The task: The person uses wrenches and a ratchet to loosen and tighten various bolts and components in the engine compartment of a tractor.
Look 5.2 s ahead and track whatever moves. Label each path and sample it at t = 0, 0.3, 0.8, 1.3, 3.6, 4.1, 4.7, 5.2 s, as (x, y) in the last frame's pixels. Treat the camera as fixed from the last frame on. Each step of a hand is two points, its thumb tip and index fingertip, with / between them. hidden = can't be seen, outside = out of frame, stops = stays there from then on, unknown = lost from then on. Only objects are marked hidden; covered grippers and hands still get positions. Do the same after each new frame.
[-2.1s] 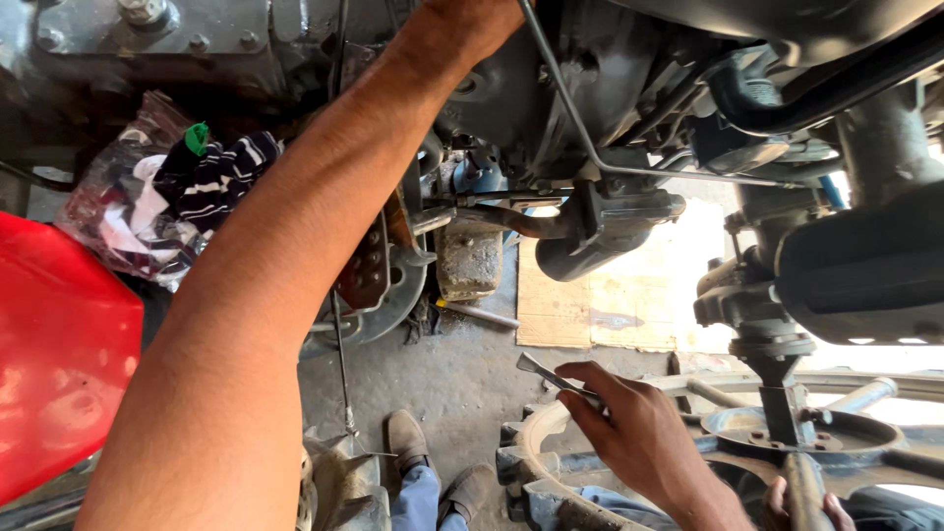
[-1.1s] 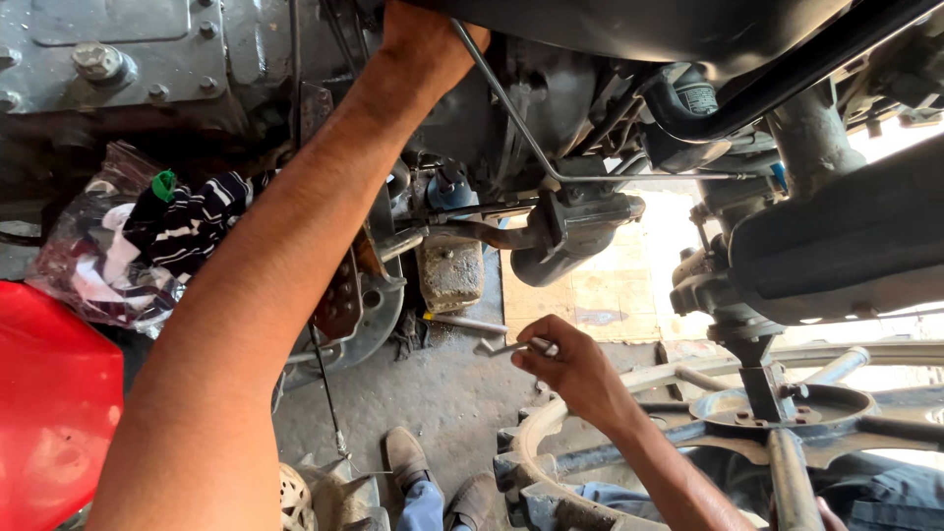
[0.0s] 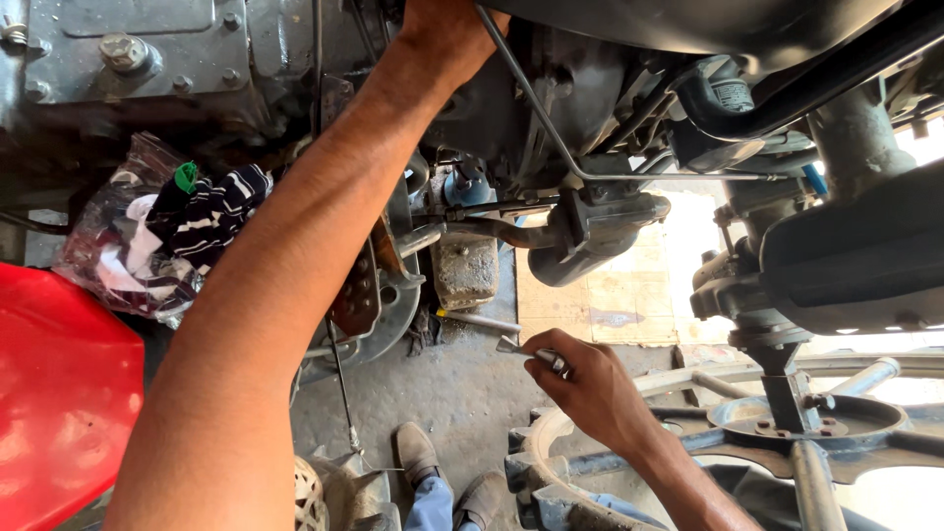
silver metal wrench: (537, 355) (530, 359) (530, 364) (528, 368) hidden hidden hidden (633, 243)
left hand: outside/(485, 14) (497, 6)/(494, 10) outside/(490, 4) outside (499, 252)/(493, 247) unknown

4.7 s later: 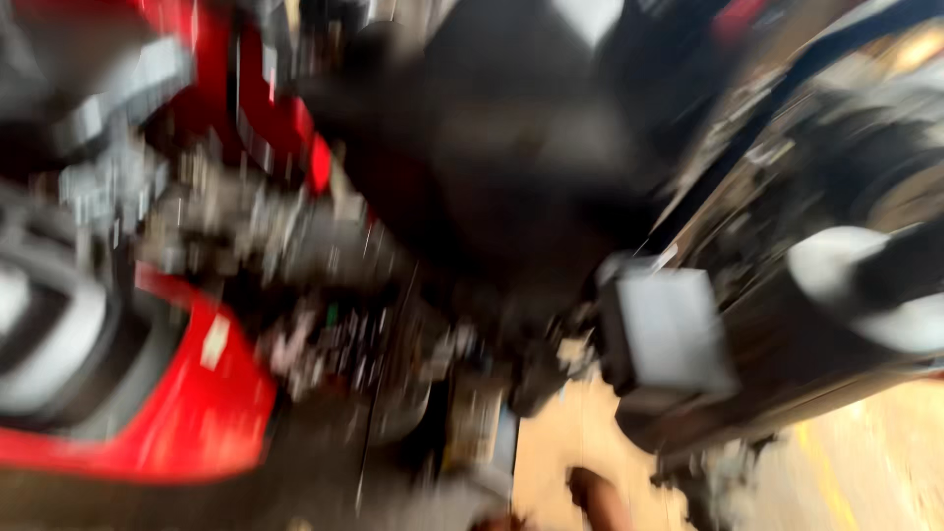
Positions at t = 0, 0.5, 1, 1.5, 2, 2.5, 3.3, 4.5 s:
silver metal wrench: hidden (569, 384) (545, 349) (558, 343) (562, 347) (564, 346) (564, 349) (558, 343)
left hand: (529, 490)/(517, 501) (503, 414)/(498, 408) (528, 367)/(522, 370) (543, 376)/(525, 393) (548, 375)/(531, 392) (542, 376)/(526, 392) (516, 406)/(527, 377) (541, 387)/(535, 371)
right hand: (574, 458)/(566, 464) (551, 378)/(549, 387) (538, 340)/(538, 338) (548, 345)/(547, 344) (554, 350)/(555, 350) (555, 347)/(555, 347) stops

